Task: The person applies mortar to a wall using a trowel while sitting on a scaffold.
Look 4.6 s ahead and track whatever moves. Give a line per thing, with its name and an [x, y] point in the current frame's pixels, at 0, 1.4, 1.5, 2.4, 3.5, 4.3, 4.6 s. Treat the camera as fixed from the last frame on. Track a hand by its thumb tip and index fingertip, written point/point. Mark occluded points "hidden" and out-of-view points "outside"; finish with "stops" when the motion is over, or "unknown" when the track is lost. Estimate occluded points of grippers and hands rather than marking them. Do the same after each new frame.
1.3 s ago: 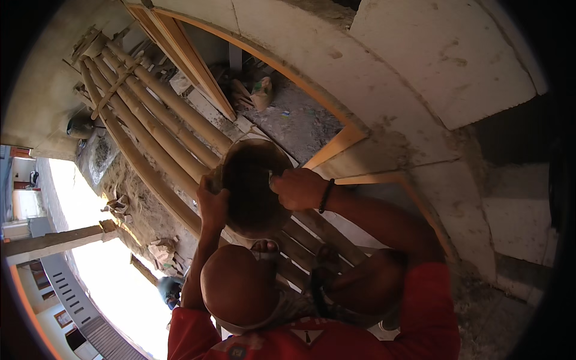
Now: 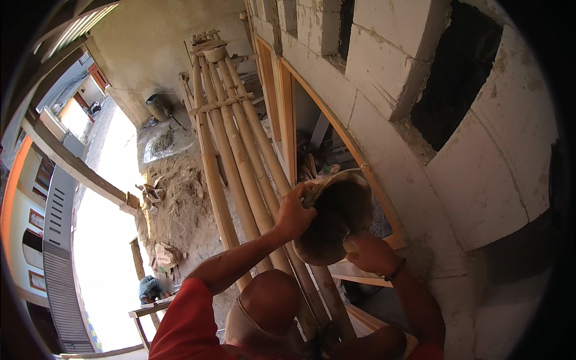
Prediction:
tan mortar bucket: [331, 216] [385, 300] [385, 312] [384, 346] [395, 359] stops
metal trowel with wooden handle: [345, 236] [393, 307] [403, 319] outside outside outside outside
left hand: [312, 209]/[310, 190] [371, 287]/[374, 279] [372, 298]/[376, 290] [372, 339]/[381, 330] [389, 357]/[400, 351] [388, 349]/[397, 342] [389, 346]/[397, 340]
right hand: [350, 254]/[351, 243] [390, 329]/[390, 327] [400, 340]/[401, 333] outside outside outside outside

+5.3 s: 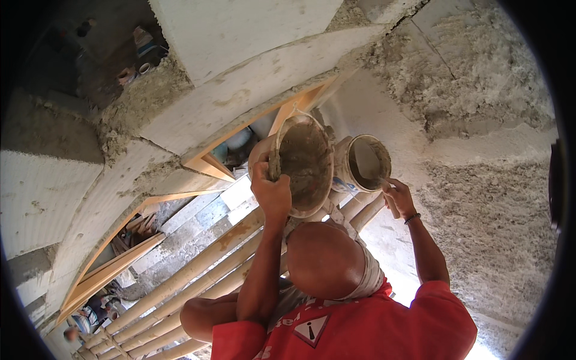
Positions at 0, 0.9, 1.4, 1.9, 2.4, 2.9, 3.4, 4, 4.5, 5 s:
tan mortar bucket: [295, 166] [282, 179] [245, 199] [214, 248] [209, 244] [204, 237] [200, 237] [205, 247] stops
metal trowel with wooden handle: [376, 175] [313, 161] [269, 203] [204, 231] [218, 223] hidden hidden [200, 220] [215, 229] [225, 241]
left hand: [282, 177]/[273, 164] [269, 187]/[258, 178] [234, 218]/[222, 214] [205, 264]/[195, 266] [201, 262]/[190, 264] [200, 256]/[189, 258] [196, 257]/[188, 257] [196, 265]/[185, 265] [200, 267]/[188, 268] [202, 267]/[187, 267]
right hand: [385, 188]/[383, 182] [321, 168]/[320, 164] [277, 207]/[284, 206] [219, 224]/[212, 224] [230, 218]/[223, 217] [232, 222]/[226, 216] [204, 219]/[203, 211] [210, 219]/[206, 213] [226, 223]/[226, 220] [235, 232]/[235, 227]

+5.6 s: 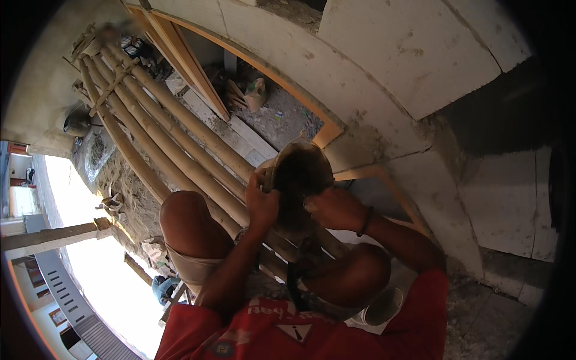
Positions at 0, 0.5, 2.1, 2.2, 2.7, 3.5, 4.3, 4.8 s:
tan mortar bucket: [297, 187] [290, 163] [248, 146] [243, 148] [266, 153] [271, 150] [255, 141] [269, 147]
metal trowel with wooden handle: [305, 200] [336, 145] [311, 187] [319, 191] [365, 155] [287, 175] [316, 192] [362, 149]
left hand: [274, 192]/[265, 178] [263, 164]/[255, 146] [214, 149]/[209, 139] [208, 151]/[202, 141] [229, 151]/[224, 137] [242, 153]/[234, 140] [219, 146]/[214, 131] [234, 148]/[228, 137]
right hand: [320, 212]/[321, 211] [353, 162]/[352, 155] [363, 217]/[364, 188] [377, 216]/[373, 186] [402, 184]/[398, 160] [306, 196]/[307, 177] [379, 218]/[375, 184] [406, 183]/[400, 155]

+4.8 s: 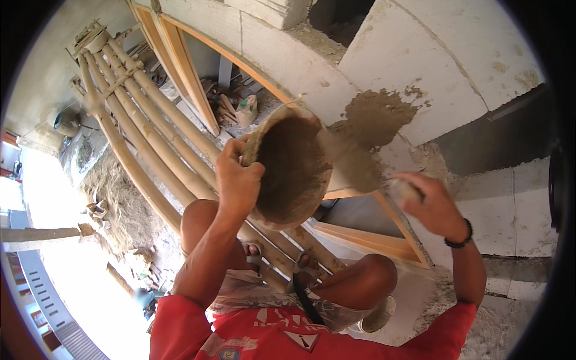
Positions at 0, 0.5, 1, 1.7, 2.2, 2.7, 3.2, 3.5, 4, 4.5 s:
tan mortar bucket: [286, 166] [288, 175] [292, 162] [277, 159] [293, 165] [293, 160] [302, 165] [296, 163] [293, 164] [299, 154]
metal trowel with wooden handle: [369, 171] [324, 171] [295, 180] [365, 199] [373, 172] [306, 174] [300, 180] [339, 164] [300, 198] [312, 177]
left hand: [254, 165]/[248, 154] [280, 186]/[277, 168] [258, 173]/[249, 158] [238, 167]/[231, 152] [257, 169]/[250, 157] [254, 168]/[246, 157] [261, 169]/[255, 155] [265, 171]/[259, 157] [278, 179]/[273, 163] [257, 165]/[249, 148]
right hand: [405, 199]/[400, 176] [331, 184]/[327, 176] [315, 203]/[313, 185] [418, 227]/[412, 197] [410, 208]/[403, 193] [323, 199]/[315, 182] [321, 205]/[315, 191] [350, 183]/[347, 170] [307, 207]/[305, 193] [335, 203]/[338, 188]

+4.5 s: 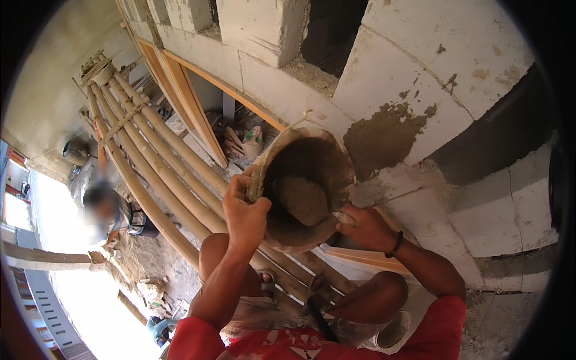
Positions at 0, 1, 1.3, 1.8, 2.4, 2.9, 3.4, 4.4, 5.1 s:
tan mortar bucket: [301, 187] [292, 188] [298, 191] [297, 196] [300, 193] [289, 189] [290, 190] [278, 181] [286, 171]
metal trowel with wooden handle: [317, 206] [453, 166] [332, 209] [322, 190] [302, 202] [319, 201] [301, 186] [306, 182] [297, 193]
left hand: [265, 199]/[256, 185] [257, 198]/[250, 185] [263, 200]/[253, 188] [254, 204]/[246, 187] [261, 198]/[255, 184] [256, 196]/[249, 184] [259, 198]/[251, 186] [269, 204]/[263, 189] [259, 195]/[246, 182]
right hand: [340, 228]/[342, 214] [472, 191]/[470, 172] [358, 234]/[352, 219] [343, 213]/[332, 200] [327, 219]/[315, 206] [335, 213]/[326, 204] [321, 212]/[310, 199] [320, 192]/[312, 179] [318, 220]/[315, 197]

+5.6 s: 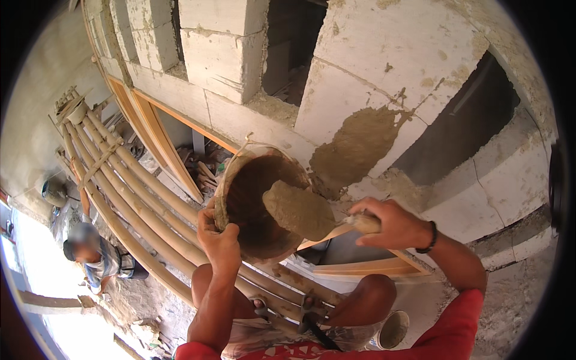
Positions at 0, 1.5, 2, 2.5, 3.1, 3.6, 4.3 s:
tan mortar bucket: [263, 203] [260, 210] [264, 213] [258, 212] [247, 208] [240, 205] [239, 202]
metal trowel with wooden handle: [317, 214] [277, 202] [264, 224] [291, 219] [254, 195] [268, 214] [269, 215]
right hand: [360, 240]/[355, 214] [304, 220]/[291, 207] [300, 239]/[288, 228] [310, 227]/[297, 218] [284, 213]/[272, 199] [286, 227]/[274, 214] [286, 229]/[281, 218]

